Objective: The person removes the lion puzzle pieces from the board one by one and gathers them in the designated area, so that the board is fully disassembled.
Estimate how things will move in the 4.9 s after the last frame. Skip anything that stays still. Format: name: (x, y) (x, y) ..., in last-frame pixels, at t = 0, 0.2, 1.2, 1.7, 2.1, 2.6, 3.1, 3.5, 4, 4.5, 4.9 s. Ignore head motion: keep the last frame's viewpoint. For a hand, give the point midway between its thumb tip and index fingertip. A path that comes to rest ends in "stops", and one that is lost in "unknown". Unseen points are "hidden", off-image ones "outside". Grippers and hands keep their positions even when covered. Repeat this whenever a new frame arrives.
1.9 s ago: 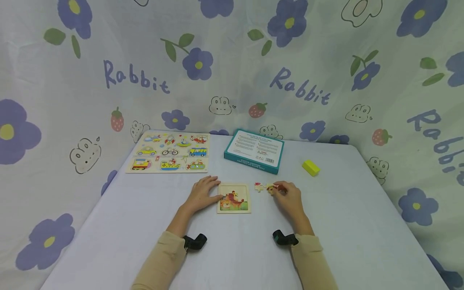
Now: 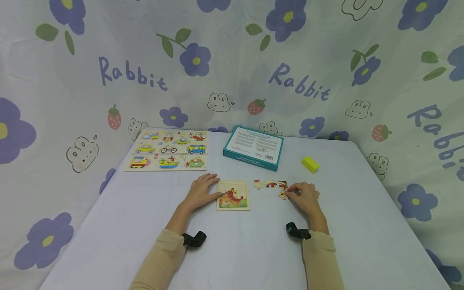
right hand: (285, 195) (285, 195) (287, 185) (269, 188) (253, 193) (240, 197) (235, 198) (231, 197) stops

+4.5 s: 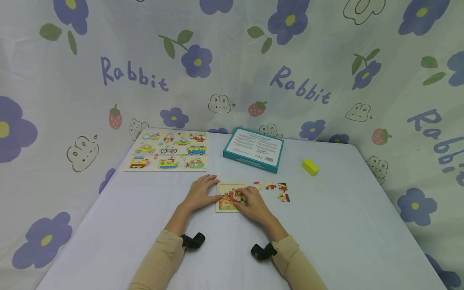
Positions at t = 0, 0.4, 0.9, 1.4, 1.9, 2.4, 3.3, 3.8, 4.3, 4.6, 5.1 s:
lion face puzzle piece: (233, 195) (234, 195) (236, 197) (239, 195) (248, 193) (265, 187) (272, 192) stops
right hand: (230, 199) (230, 198) (233, 198) (238, 194) (247, 189) (265, 185) (271, 189) (270, 192) (272, 192) (266, 196) (266, 198)

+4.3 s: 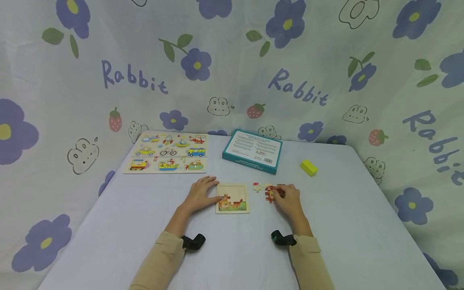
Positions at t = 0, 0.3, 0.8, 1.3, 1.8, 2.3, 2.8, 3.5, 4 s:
right hand: (271, 193) (265, 197) (265, 199) (262, 197) (249, 199) (236, 201) (229, 202) (224, 201) (224, 201)

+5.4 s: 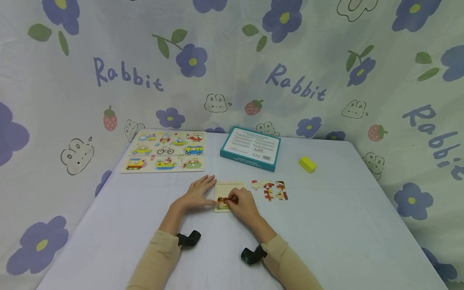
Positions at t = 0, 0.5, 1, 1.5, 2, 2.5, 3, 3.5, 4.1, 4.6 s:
lion tail and back puzzle piece: (223, 201) (222, 200) (222, 202) (223, 201) (223, 198) (225, 194) (238, 189) (252, 187) (259, 193) (258, 194)
right hand: (222, 202) (222, 201) (221, 203) (221, 202) (220, 199) (222, 189) (237, 185) (252, 185) (257, 190) (258, 192)

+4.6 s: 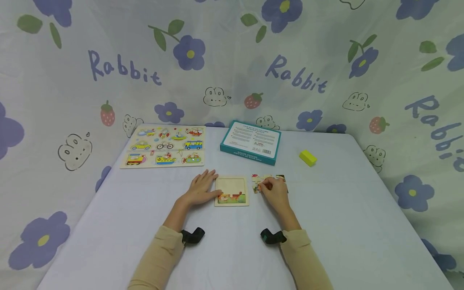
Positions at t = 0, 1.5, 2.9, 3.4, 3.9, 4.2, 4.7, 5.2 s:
green grass corner puzzle piece: (241, 198) (241, 198) (243, 198) (243, 198) (243, 197) (244, 197) (251, 196) (263, 193)
right hand: (258, 187) (247, 192) (235, 199) (235, 198) (234, 197) (236, 196) (246, 191) (258, 189)

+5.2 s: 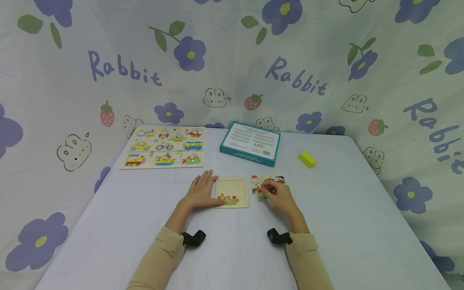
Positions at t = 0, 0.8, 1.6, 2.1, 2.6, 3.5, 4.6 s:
green grass corner puzzle piece: (262, 194) (281, 197) (286, 202) stops
right hand: (258, 190) (278, 192) (285, 200) (283, 200) (288, 191) (256, 197) (228, 203)

